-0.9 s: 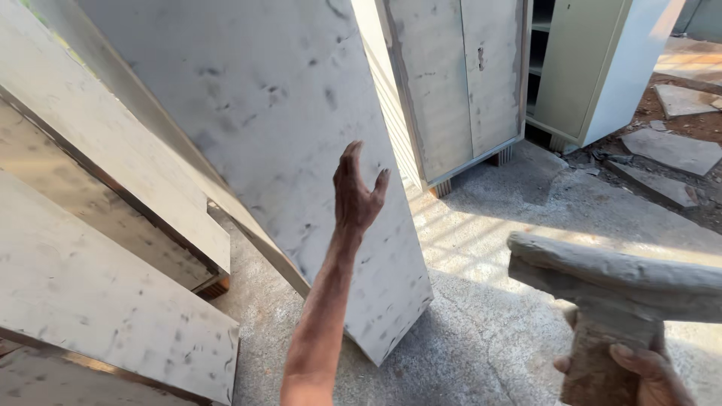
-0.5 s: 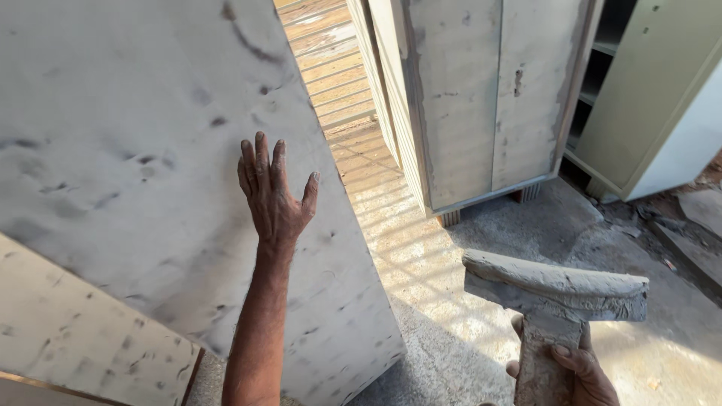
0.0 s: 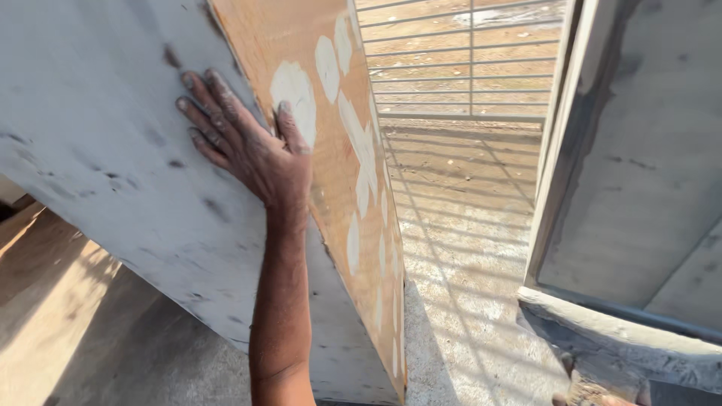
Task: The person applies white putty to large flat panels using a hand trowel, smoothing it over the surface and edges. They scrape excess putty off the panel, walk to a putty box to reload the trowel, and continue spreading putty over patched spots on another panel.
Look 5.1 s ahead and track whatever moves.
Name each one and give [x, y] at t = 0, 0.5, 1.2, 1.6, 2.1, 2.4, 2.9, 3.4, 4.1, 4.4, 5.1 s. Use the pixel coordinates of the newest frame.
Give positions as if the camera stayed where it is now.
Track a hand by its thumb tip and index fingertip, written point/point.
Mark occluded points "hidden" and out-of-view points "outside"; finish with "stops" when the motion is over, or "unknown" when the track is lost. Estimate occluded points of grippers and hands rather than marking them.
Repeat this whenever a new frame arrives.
putty-covered hand trowel: [620, 355] [453, 166] [289, 87] [310, 65] [281, 89] [292, 157] outside outside outside [216, 8] outside
left hand: [283, 106]/[212, 83] [218, 128]/[150, 114] [165, 166]/[102, 199] [171, 161]/[93, 194] [148, 187]/[85, 222] [167, 163]/[104, 191] [170, 156]/[115, 168] [152, 121]/[61, 125] [90, 70]/[29, 82] [54, 55]/outside [114, 30]/[28, 38]
right hand: [590, 379]/[600, 324] [457, 202]/[454, 181] [307, 137]/[282, 101] [320, 95]/[312, 70] [294, 114]/[274, 87] [311, 164]/[279, 152] [258, 11]/outside outside outside [251, 43]/[198, 39] outside

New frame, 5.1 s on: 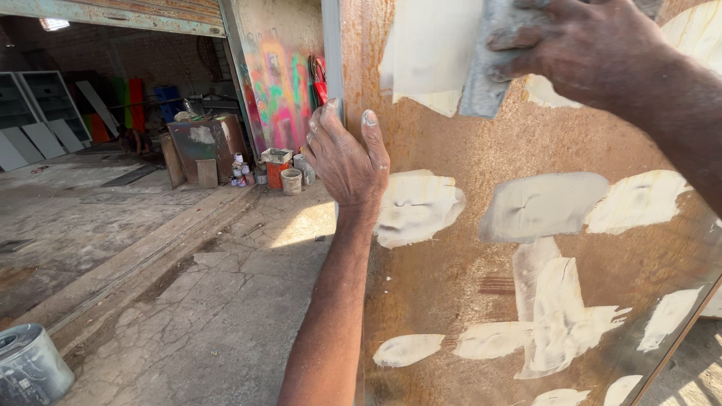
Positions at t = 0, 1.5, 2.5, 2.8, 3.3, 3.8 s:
putty-covered hand trowel: [496, 51] [650, 66] outside outside outside [714, 202]
left hand: [370, 115]/[335, 103] [505, 117]/[450, 92] [655, 156]/[654, 81] [659, 152]/[650, 77] [650, 152]/[643, 79] [644, 145]/[633, 74]
right hand: [549, 60]/[510, 66] [643, 94]/[636, 73] outside outside outside [700, 207]/[699, 191]

